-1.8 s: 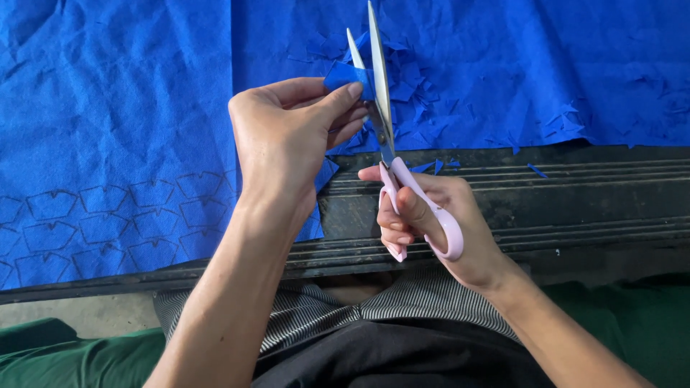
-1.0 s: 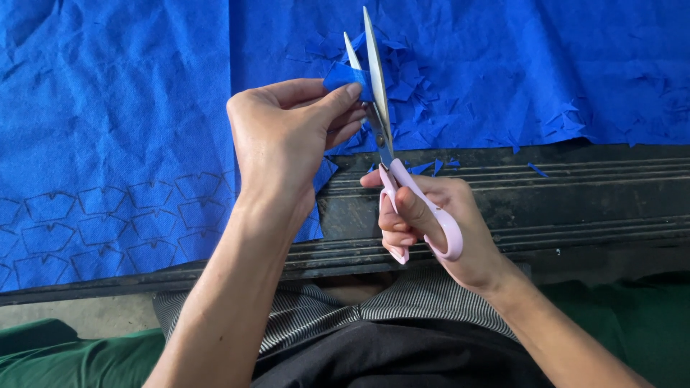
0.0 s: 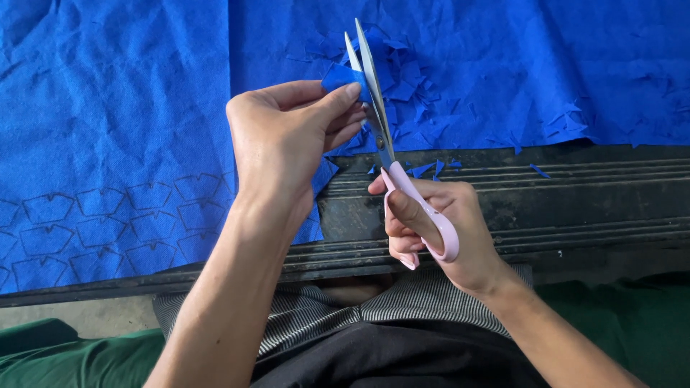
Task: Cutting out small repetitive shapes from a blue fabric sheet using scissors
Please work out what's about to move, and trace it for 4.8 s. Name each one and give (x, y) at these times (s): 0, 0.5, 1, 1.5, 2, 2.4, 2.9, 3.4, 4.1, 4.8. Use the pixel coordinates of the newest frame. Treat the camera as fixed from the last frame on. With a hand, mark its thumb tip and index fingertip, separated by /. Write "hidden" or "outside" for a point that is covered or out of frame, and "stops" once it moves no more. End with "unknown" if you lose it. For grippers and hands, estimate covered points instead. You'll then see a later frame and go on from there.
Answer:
pink-handled scissors: (383, 147) (390, 141) (412, 134) (396, 138) (424, 100) (440, 72) (414, 101) (377, 139) (383, 133) (385, 133)
blue fabric piece with drawn outlines: (323, 172) (323, 172) (323, 172) (323, 172) (365, 152) (376, 123) (334, 79) (330, 43) (358, 59) (361, 59)
left hand: (362, 84)/(341, 88) (346, 94)/(325, 92) (310, 99)/(311, 66) (317, 176)/(303, 139) (384, 143)/(372, 139) (381, 141)/(375, 128) (330, 91)/(306, 84) (328, 57)/(313, 60) (357, 73)/(339, 75) (361, 75)/(343, 76)
right hand: (391, 197)/(371, 197) (394, 194)/(375, 192) (408, 180)/(391, 180) (383, 186)/(378, 185) (388, 158)/(396, 122) (394, 130)/(404, 94) (391, 142)/(382, 135) (382, 182)/(353, 171) (394, 176)/(357, 170) (397, 179)/(363, 177)

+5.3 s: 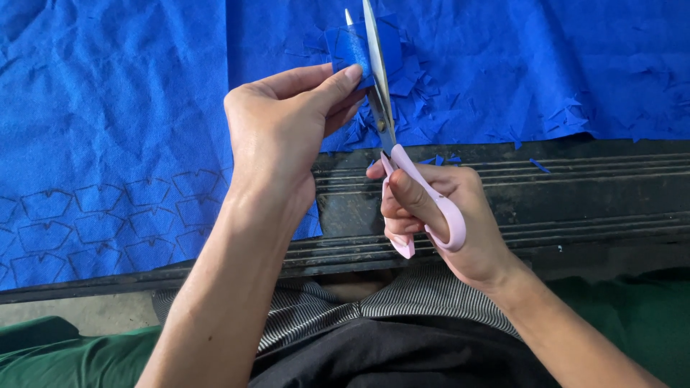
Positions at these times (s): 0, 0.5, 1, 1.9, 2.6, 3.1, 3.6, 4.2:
pink-handled scissors: (385, 129) (384, 129) (383, 130) (383, 137) (382, 140) (367, 173) (361, 178) (362, 160)
blue fabric piece with drawn outlines: (360, 53) (359, 55) (358, 57) (358, 77) (358, 81) (336, 127) (318, 126) (299, 106)
left hand: (360, 70)/(343, 69) (360, 70)/(342, 70) (361, 72)/(342, 72) (359, 68)/(338, 70) (358, 72)/(337, 78) (342, 118)/(332, 122) (314, 122)/(303, 117) (301, 105)/(311, 106)
right hand: (393, 177)/(369, 181) (392, 177)/(370, 182) (388, 179)/(369, 185) (392, 189)/(366, 187) (388, 190)/(370, 195) (368, 203)/(368, 233) (365, 209)/(367, 235) (364, 199)/(366, 218)

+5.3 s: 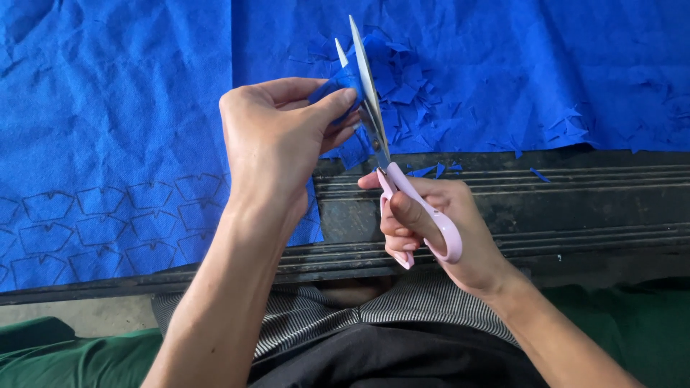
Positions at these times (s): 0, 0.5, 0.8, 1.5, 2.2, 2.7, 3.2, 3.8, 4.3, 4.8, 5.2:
blue fabric piece with drawn outlines: (339, 91) (341, 90) (345, 91) (346, 90) (344, 97) (331, 82) (331, 78) (342, 79) (344, 81) stops
left hand: (358, 87)/(338, 87) (362, 87)/(341, 88) (364, 89)/(343, 90) (365, 89)/(344, 89) (363, 96)/(343, 94) (343, 95)/(311, 79) (347, 96)/(330, 95) (362, 93)/(344, 104) (361, 96)/(354, 111) (363, 96)/(355, 110) (364, 97)/(354, 118)
right hand: (390, 197)/(358, 187) (394, 194)/(361, 188) (399, 195)/(366, 192) (393, 197)/(372, 200) (390, 202)/(373, 209) (390, 204)/(368, 203) (389, 212)/(359, 202) (391, 211)/(360, 197) (396, 209)/(362, 197) stops

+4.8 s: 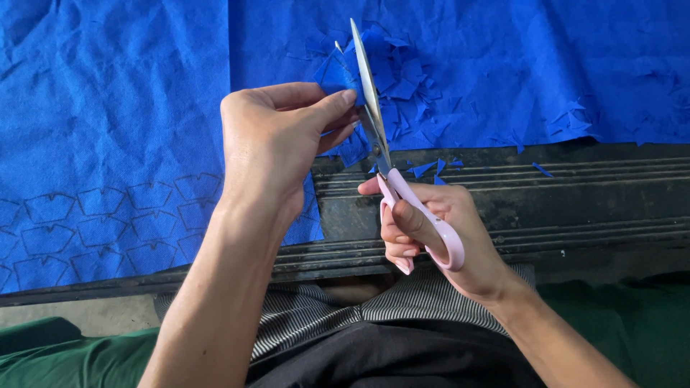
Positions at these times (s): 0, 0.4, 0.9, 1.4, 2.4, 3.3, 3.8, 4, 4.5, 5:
blue fabric piece with drawn outlines: (340, 78) (342, 77) (344, 77) (341, 74) (332, 76) (344, 89) stops
left hand: (357, 91)/(349, 106) (359, 92)/(348, 114) (361, 90)/(352, 113) (358, 88)/(351, 109) (339, 87)/(333, 88) (352, 82)/(355, 97) stops
right hand: (391, 206)/(358, 194) (390, 203)/(361, 197) (390, 203)/(371, 205) (391, 205)/(371, 208) (393, 205)/(368, 203) (390, 205)/(363, 193) (389, 207)/(363, 197) (391, 204)/(368, 200) (390, 206)/(372, 208) (388, 208)/(370, 209)

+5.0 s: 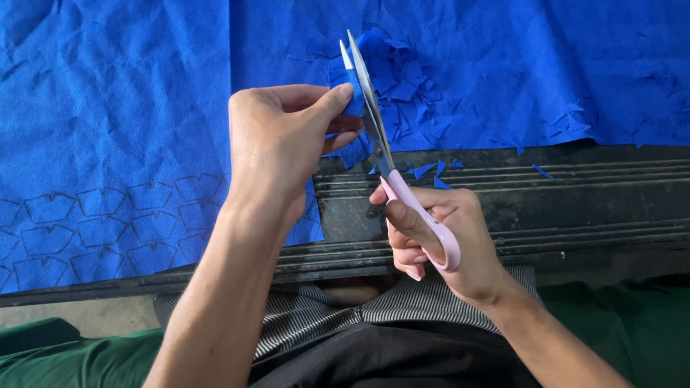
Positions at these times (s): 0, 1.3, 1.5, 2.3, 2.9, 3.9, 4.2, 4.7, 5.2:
blue fabric piece with drawn outlines: (346, 91) (326, 76) (328, 79) (331, 62) (341, 76) (347, 83) (348, 82) (349, 81) (348, 75)
left hand: (353, 87)/(357, 100) (321, 95)/(325, 80) (322, 98)/(322, 75) (328, 72)/(313, 69) (340, 80)/(332, 77) (351, 84)/(343, 87) (352, 82)/(343, 86) (355, 84)/(345, 84) (336, 74)/(340, 67)
right hand: (389, 208)/(371, 209) (389, 207)/(370, 200) (385, 209)/(367, 201) (380, 203)/(362, 195) (393, 204)/(358, 198) (396, 203)/(368, 205) (394, 202)/(369, 205) (391, 203)/(371, 202) (394, 207)/(363, 199)

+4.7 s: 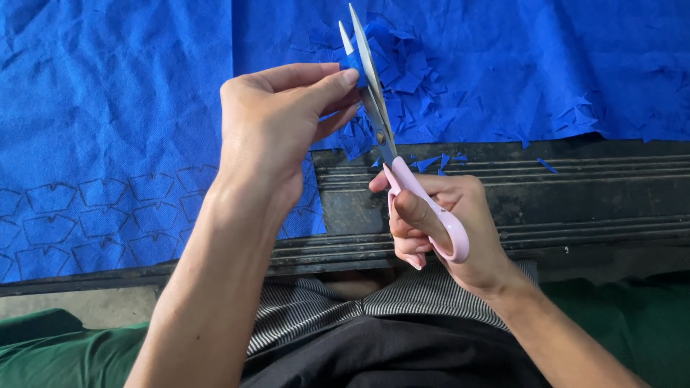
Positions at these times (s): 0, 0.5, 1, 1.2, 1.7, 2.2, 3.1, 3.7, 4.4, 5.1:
pink-handled scissors: (385, 141) (385, 145) (382, 139) (381, 139) (381, 142) (382, 144) (383, 143) (385, 145) (436, 73) (427, 49)
blue fabric piece with drawn outlines: (353, 70) (351, 65) (354, 71) (353, 71) (352, 75) (352, 77) (353, 78) (354, 77) (361, 61) (388, 80)
left hand: (358, 73)/(348, 73) (339, 63)/(343, 57) (350, 66)/(349, 69) (349, 67)/(348, 71) (348, 69)/(348, 74) (351, 71)/(351, 75) (353, 71)/(352, 73) (353, 71)/(353, 73) (351, 67)/(350, 65) (376, 75)/(380, 85)
right hand: (393, 196)/(373, 195) (397, 199)/(365, 192) (406, 194)/(361, 190) (405, 193)/(361, 191) (403, 197)/(360, 191) (402, 199)/(361, 194) (399, 194)/(371, 197) (395, 193)/(375, 199) (399, 121)/(394, 99) (377, 95)/(395, 56)

